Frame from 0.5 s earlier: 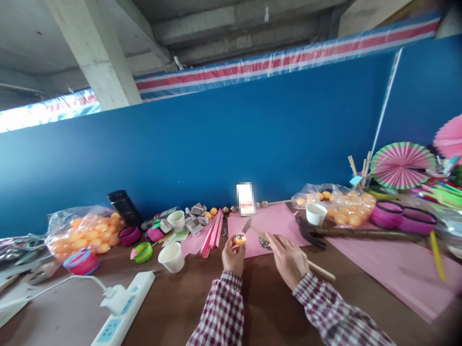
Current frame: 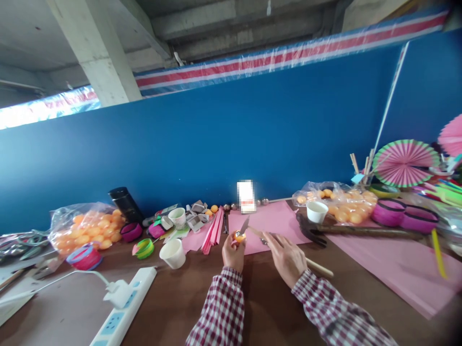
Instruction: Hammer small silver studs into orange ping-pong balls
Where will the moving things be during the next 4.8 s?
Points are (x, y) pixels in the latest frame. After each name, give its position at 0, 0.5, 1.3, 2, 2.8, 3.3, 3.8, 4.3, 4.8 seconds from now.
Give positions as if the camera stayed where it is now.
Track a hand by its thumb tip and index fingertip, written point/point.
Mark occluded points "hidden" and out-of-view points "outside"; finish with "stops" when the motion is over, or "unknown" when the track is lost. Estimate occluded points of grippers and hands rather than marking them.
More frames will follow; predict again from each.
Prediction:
orange ping-pong ball with silver studs: (239, 238) (239, 240) (237, 241) (238, 239) (241, 238) (240, 236) (241, 238) (240, 239) (245, 252)
small hammer with light wooden handle: (282, 246) (281, 247) (279, 249) (279, 246) (282, 247) (283, 247) (301, 241) (304, 246) (308, 252)
left hand: (245, 239)/(238, 230) (244, 242)/(237, 232) (244, 242)/(236, 234) (243, 243)/(237, 233) (245, 238)/(242, 235) (245, 239)/(239, 231) (246, 238)/(241, 234) (238, 235)/(238, 231) (244, 247)/(244, 241)
right hand: (273, 244)/(265, 231) (273, 245)/(262, 232) (273, 246)/(261, 234) (273, 246)/(263, 232) (275, 245)/(265, 230) (275, 244)/(266, 229) (289, 236)/(286, 227) (296, 237)/(288, 233) (288, 244)/(276, 233)

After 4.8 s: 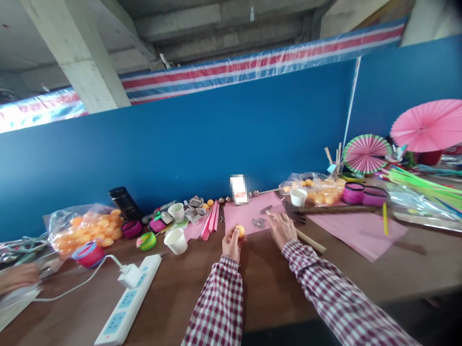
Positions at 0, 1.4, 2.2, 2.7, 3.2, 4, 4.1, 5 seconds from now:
left hand: (238, 228)/(238, 224) (240, 233)/(240, 231) stops
right hand: (274, 222)/(265, 215) (274, 230)/(273, 231) (274, 232)/(271, 231) (275, 232)/(272, 232) (275, 233)/(272, 232) (272, 233)/(268, 229) (269, 229)/(265, 225) (267, 223)/(263, 224)

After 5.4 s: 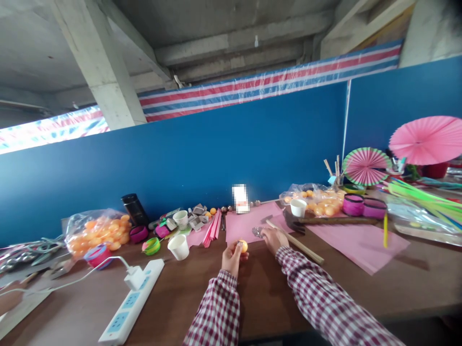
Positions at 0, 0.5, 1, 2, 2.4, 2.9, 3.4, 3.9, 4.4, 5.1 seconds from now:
left hand: (241, 242)/(242, 241) (242, 242)/(242, 240) (242, 242)/(242, 240) (243, 243)/(243, 238) (241, 235)/(239, 230) (243, 239)/(240, 232) stops
right hand: (266, 235)/(262, 236) (269, 232)/(265, 232) (267, 234)/(266, 237) (265, 231)/(263, 230) (252, 236)/(252, 237) (250, 242)/(250, 241) stops

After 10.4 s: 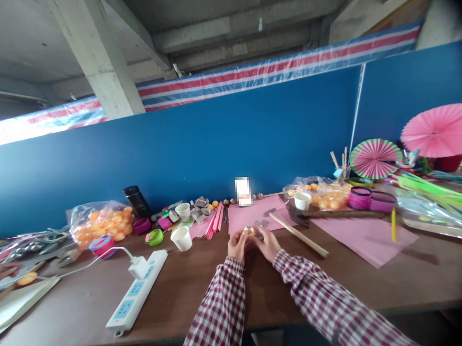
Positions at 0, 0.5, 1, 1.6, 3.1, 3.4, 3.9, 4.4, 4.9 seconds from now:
right hand: (251, 237)/(250, 227) (253, 238)/(251, 228) (251, 241)/(250, 231) (251, 240)/(249, 230) (273, 223)/(269, 222) (270, 227)/(267, 229) (268, 224)/(267, 225) (257, 229)/(257, 230) (255, 232)/(253, 232)

